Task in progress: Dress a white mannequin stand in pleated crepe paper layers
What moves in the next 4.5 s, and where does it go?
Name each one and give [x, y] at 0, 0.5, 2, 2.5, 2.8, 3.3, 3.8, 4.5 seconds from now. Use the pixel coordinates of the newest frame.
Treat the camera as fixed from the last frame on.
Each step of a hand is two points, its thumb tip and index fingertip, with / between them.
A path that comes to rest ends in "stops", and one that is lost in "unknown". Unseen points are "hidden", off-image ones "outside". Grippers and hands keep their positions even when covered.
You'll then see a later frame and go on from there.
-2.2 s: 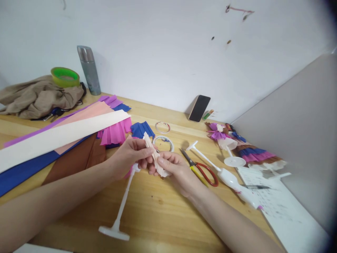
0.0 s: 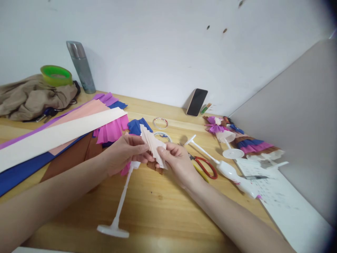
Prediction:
cream pleated crepe paper piece: [154, 146] [153, 147] [152, 151] [145, 142] [150, 140] [150, 139] [154, 160] [154, 164]
left hand: [154, 146]/[153, 151] [154, 142]/[152, 148] [159, 155]/[153, 155] [152, 144]/[145, 152] [155, 140]/[150, 153] [157, 145]/[151, 153] [162, 153]/[158, 168] [165, 167]/[163, 172]
right hand: [157, 147]/[156, 155] [159, 148]/[156, 149] [154, 153]/[157, 152] [143, 164]/[148, 164] [154, 154]/[147, 155] [166, 144]/[160, 141] [161, 150]/[160, 155] [158, 151]/[154, 153]

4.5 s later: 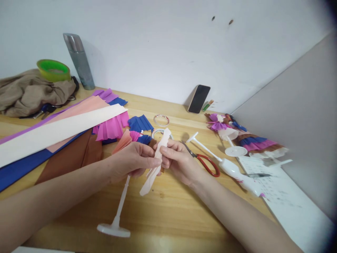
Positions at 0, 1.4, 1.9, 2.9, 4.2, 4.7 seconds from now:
cream pleated crepe paper piece: [156, 162] [158, 146] [154, 154] [151, 160] [142, 154] [136, 153]
white mannequin stand with magenta and blue paper dress: [130, 175] [130, 175] [130, 175] [130, 175] [134, 159] [132, 163]
left hand: [168, 165]/[165, 169] [162, 141]/[158, 139] [152, 146]/[154, 145] [126, 134]/[127, 136] [132, 145]/[130, 153] [133, 147]/[132, 154]
right hand: [160, 148]/[156, 150] [159, 148]/[161, 154] [149, 153]/[158, 159] [146, 159]/[155, 161] [138, 153]/[146, 156] [139, 152]/[143, 155]

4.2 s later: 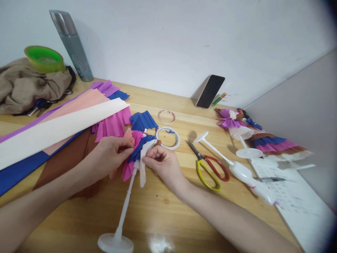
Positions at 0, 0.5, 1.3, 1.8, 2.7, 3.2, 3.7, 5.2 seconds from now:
peach pleated crepe paper piece: [125, 143] [125, 143] [125, 143] [125, 143] [125, 143] [125, 143] [125, 143] [121, 149]
white mannequin stand with magenta and blue paper dress: [136, 166] [134, 169] [135, 171] [135, 171] [133, 176] stops
left hand: [135, 149]/[132, 157] [135, 150]/[134, 157] [139, 154]/[133, 159] [137, 154]/[135, 158] [145, 165]/[148, 167] [140, 164]/[143, 170] [125, 137]/[135, 136] [119, 151]/[114, 161]
right hand: [141, 158]/[149, 161] [141, 157]/[146, 160] [148, 151]/[147, 153] [147, 152]/[150, 159] [151, 151]/[154, 159] [152, 151]/[155, 157] [151, 155]/[152, 158] [151, 155]/[151, 159]

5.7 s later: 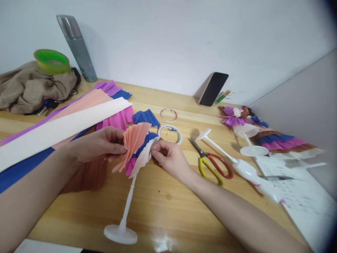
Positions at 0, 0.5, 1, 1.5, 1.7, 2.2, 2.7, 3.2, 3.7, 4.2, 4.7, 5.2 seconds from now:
cream pleated crepe paper piece: [143, 157] [142, 158] [144, 160] [145, 161] [147, 160] [158, 152] [161, 176] stops
peach pleated crepe paper piece: [132, 144] [135, 143] [140, 151] [141, 151] [141, 151] [138, 148] [146, 154] [146, 156] [151, 155] [147, 156] stops
left hand: [132, 152]/[130, 156] [139, 149]/[138, 148] [147, 154]/[145, 155] [148, 155]/[146, 156] [147, 156]/[146, 157] [143, 152]/[144, 152] [144, 159]/[139, 164] [147, 160]/[144, 165] [148, 155]/[143, 162] [135, 144]/[130, 152] [141, 143]/[134, 153] [141, 146]/[134, 153]
right hand: [153, 153]/[154, 156] [152, 152]/[150, 152] [153, 152]/[150, 153] [150, 151]/[155, 150] [152, 150]/[155, 150] [165, 146]/[168, 146] [151, 167]/[148, 158] [142, 165]/[152, 163] [149, 159]/[162, 164] [144, 158]/[155, 165] [139, 157]/[149, 163] [142, 153]/[151, 163]

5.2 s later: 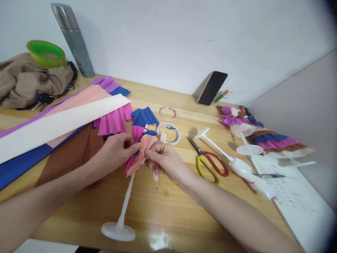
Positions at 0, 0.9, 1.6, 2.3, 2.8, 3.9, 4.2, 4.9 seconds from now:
left hand: [140, 144]/[132, 151] [142, 149]/[131, 151] [142, 149]/[131, 151] [142, 146]/[131, 148] [141, 147]/[130, 149] [141, 147]/[129, 150] [141, 161]/[129, 153] [139, 144]/[126, 149]
right hand: [140, 151]/[149, 161] [150, 155]/[158, 164] [153, 153]/[150, 160] [157, 152]/[155, 158] [149, 153]/[152, 161] [143, 153]/[153, 159] stops

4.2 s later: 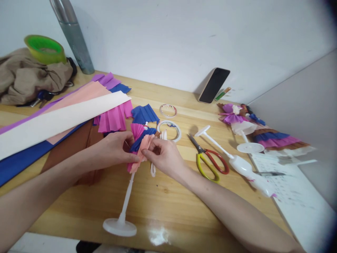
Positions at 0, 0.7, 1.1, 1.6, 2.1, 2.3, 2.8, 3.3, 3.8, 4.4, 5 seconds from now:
peach pleated crepe paper piece: [142, 152] [142, 153] [141, 150] [143, 151] [146, 145] [147, 145] [152, 145] [153, 145] [151, 148] [156, 150] [159, 151]
white mannequin stand with magenta and blue paper dress: [135, 164] [134, 163] [134, 163] [136, 163] [139, 156] [142, 159] [146, 159] [153, 157] [153, 161] [154, 163] [156, 168]
left hand: [141, 158]/[130, 150] [139, 141]/[126, 146] [143, 144]/[129, 144] [143, 143]/[130, 146] [149, 136]/[142, 125] [153, 135]/[149, 136] [161, 135]/[156, 130] [172, 134]/[158, 124] [165, 135]/[159, 129] [166, 140]/[160, 130] [174, 146]/[169, 138]
right hand: [144, 151]/[152, 156] [144, 150]/[152, 156] [143, 151]/[152, 157] [146, 150]/[153, 157] [150, 144]/[161, 154] [151, 144]/[163, 155] [153, 140]/[165, 149] [161, 138]/[163, 151] [162, 139]/[169, 147] [173, 127]/[172, 136] [161, 137]/[173, 146]

